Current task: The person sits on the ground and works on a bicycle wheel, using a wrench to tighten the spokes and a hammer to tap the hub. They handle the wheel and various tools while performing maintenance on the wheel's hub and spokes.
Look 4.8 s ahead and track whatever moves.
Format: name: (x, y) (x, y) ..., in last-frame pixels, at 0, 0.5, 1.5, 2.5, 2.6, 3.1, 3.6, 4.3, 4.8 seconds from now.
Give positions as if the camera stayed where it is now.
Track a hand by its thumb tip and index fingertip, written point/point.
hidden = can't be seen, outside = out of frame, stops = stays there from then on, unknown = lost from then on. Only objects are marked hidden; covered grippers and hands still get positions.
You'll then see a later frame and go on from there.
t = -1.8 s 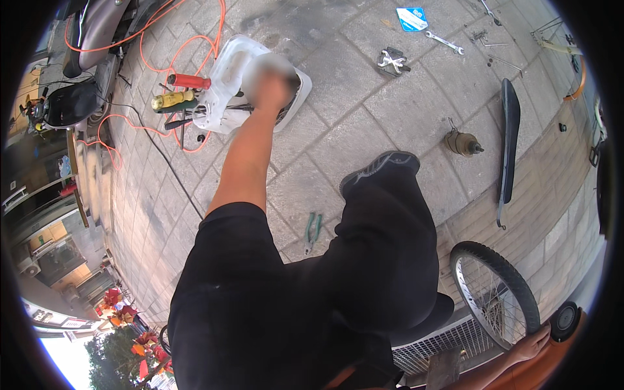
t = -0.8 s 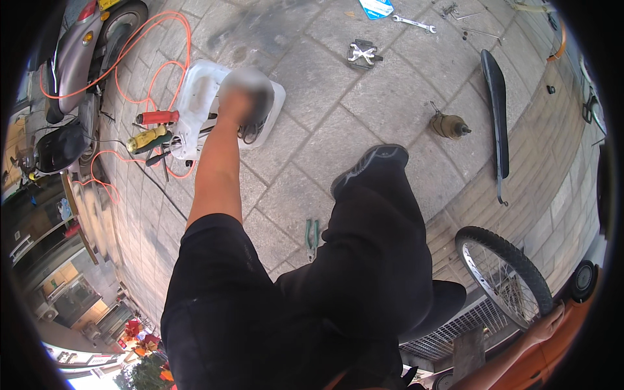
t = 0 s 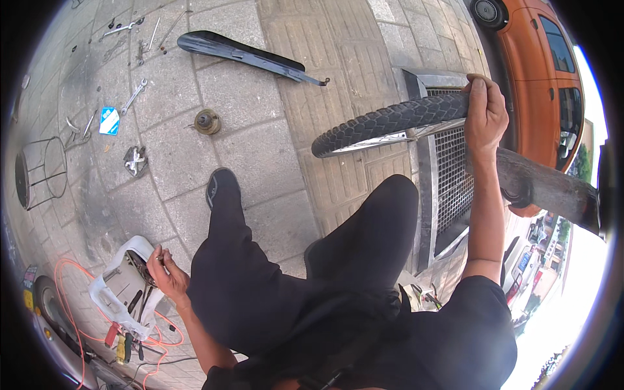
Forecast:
bicycle wheel: (400, 125) (458, 137) (463, 137) (440, 142) (439, 141) stops
straight steel chisel rod: (162, 263) (487, 117) (447, 154) (427, 157) stops
left hand: (161, 253)/(156, 245) (501, 93)/(493, 102) (478, 111)/(489, 92) (481, 214)/(478, 214) (480, 214)/(477, 213) (479, 209)/(476, 209) (478, 213)/(474, 213) (476, 216)/(472, 216) (471, 215)/(469, 215)
right hand: (476, 80)/(470, 76) (499, 94)/(492, 77) (454, 156)/(448, 151) (433, 160)/(431, 155) stops

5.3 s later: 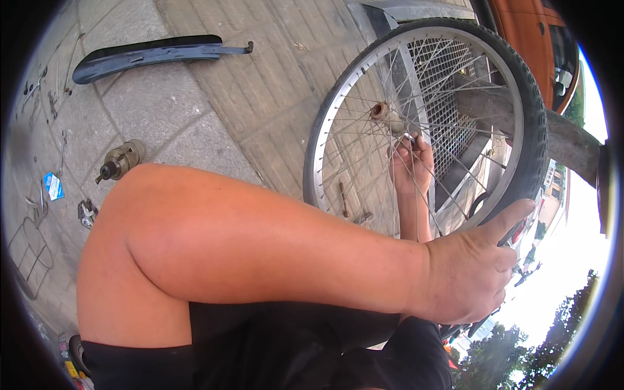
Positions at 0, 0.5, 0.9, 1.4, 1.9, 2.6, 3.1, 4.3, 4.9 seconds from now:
bicycle wheel: (424, 131) (420, 127) (421, 125) (421, 124) (421, 124) (418, 123) (417, 123) (429, 131) (456, 162)
straight steel chisel rod: (411, 139) (413, 136) (412, 136) (414, 135) (412, 135) (413, 133) (413, 134) (413, 139) (533, 251)
left hand: (482, 293)/(478, 283) (479, 297)/(477, 286) (480, 296)/(477, 284) (478, 296)/(477, 285) (478, 293)/(477, 283) (475, 298)/(473, 286) (476, 298)/(475, 287) (473, 294)/(473, 288) (452, 304)/(468, 307)
right hand: (421, 137)/(415, 131) (425, 144)/(421, 135) (422, 143)/(416, 134) (424, 144)/(419, 134) (424, 143)/(419, 134) (426, 140)/(420, 133) (428, 139)/(421, 133) (428, 143)/(419, 137) (537, 250)/(522, 200)

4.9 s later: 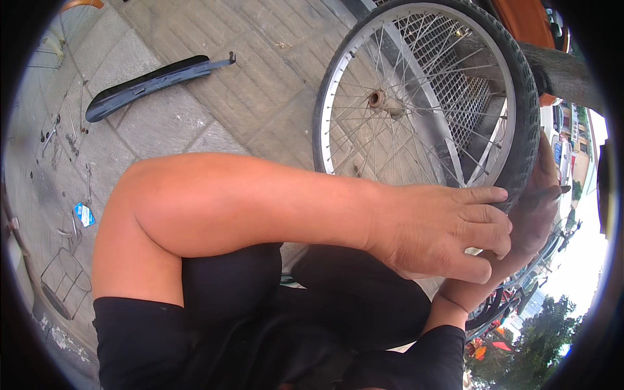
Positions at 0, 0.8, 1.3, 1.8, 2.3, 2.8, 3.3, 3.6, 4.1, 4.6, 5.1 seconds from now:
bicycle wheel: (421, 99) (372, 145) (337, 105) (329, 83) (333, 95) (338, 105) (337, 91) stops
straight steel chisel rod: (554, 192) (447, 137) (427, 111) (351, 91) (353, 113) (359, 123) (356, 107) (355, 102) (356, 110) (353, 104) (350, 113)
left hand: (455, 270)/(473, 271) (296, 175)/(290, 143) (291, 138)/(294, 114) (299, 108)/(301, 88) (298, 124)/(298, 103) (297, 139)/(298, 116) (298, 126)/(298, 105) (296, 132)/(296, 110) (296, 129)/(296, 108) (298, 124)/(298, 104) (293, 134)/(293, 109)
right hand: (556, 186)/(526, 134) (461, 136)/(442, 131) (426, 100)/(426, 107) (360, 101)/(352, 97) (361, 123)/(358, 116) (367, 138)/(365, 128) (361, 126)/(360, 119) (360, 117)/(360, 109) (365, 128)/(363, 115) (360, 121)/(358, 110) (355, 125)/(354, 136)

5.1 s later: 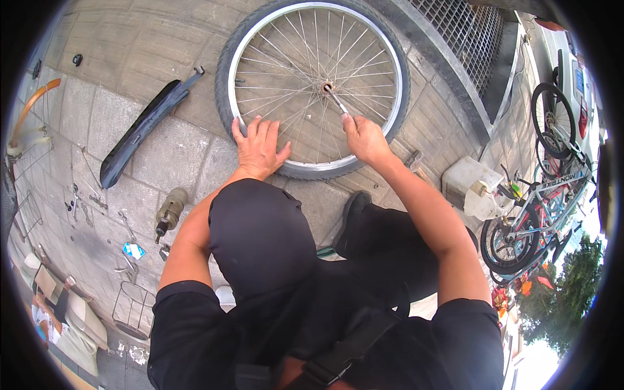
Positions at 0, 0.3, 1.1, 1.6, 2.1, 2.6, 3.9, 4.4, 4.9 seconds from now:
bicycle wheel: (316, 88) (308, 66) (317, 55) (317, 50) (316, 50) (314, 50) (314, 51) (322, 46) (346, 51)
straight steel chisel rod: (339, 103) (337, 90) (337, 78) (337, 71) (335, 73) (321, 84) (350, 61) (355, 62) (388, 96)
left hand: (287, 143)/(278, 121) (266, 96)/(261, 73) (265, 94)/(260, 75) (266, 88)/(262, 69) (264, 87)/(262, 70) (261, 82)/(260, 67) (261, 87)/(261, 71) (268, 85)/(267, 68) (283, 86)/(282, 69)
right hand: (346, 117)/(351, 125) (339, 102)/(346, 119) (342, 91)/(345, 109) (341, 83)/(345, 101) (338, 85)/(343, 105) (321, 83)/(324, 99) (359, 62)/(378, 70) (365, 63)/(382, 69) (398, 103)/(407, 118)

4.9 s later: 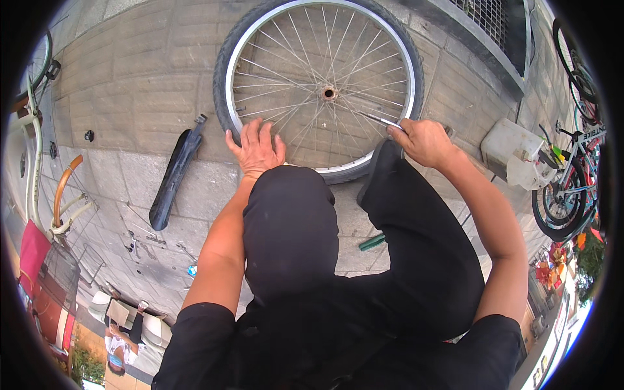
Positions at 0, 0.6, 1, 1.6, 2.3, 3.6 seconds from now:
bicycle wheel: (321, 90) (323, 148) (286, 163) (282, 161) (270, 137) (276, 104)
straight steel chisel rod: (382, 121) (408, 169) (325, 213) (303, 206) (300, 146) (285, 126)
left hand: (277, 138)/(270, 123) (303, 217)/(303, 199) (256, 217)/(252, 194) (270, 222)/(262, 205) (248, 170)/(241, 154) (250, 151)/(246, 141)
right hand: (392, 129)/(409, 137) (407, 186)/(409, 200) (330, 228)/(331, 238) (312, 219)/(314, 230) (307, 160)/(315, 174) (279, 140)/(272, 156)

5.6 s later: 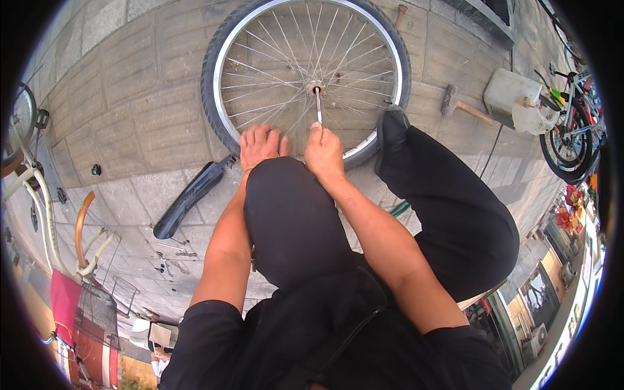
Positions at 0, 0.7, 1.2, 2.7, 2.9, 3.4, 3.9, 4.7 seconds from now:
bicycle wheel: (307, 86) (309, 108) (306, 84) (314, 113) (314, 113) (314, 113) (314, 113) (321, 123)
straight steel chisel rod: (319, 108) (318, 143) (316, 119) (362, 195) (360, 195) (352, 202) (351, 183) (357, 213)
thin hooked metal rod: (182, 244) (182, 244) (182, 244) (182, 244) (182, 244) (182, 244) (185, 250) (209, 268)
left hand: (284, 141)/(279, 132) (285, 152)/(279, 143) (287, 143)/(281, 134) (281, 279)/(271, 273) (285, 305)/(280, 297) (205, 275)/(204, 273) (183, 245)/(180, 245) (198, 274)/(192, 261)
right hand: (316, 122)/(312, 139) (313, 139)/(311, 152) (315, 135)/(316, 149) (372, 198)/(378, 187) (371, 199)/(379, 189) (363, 211)/(376, 203) (364, 194)/(376, 184) (365, 214)/(368, 201)

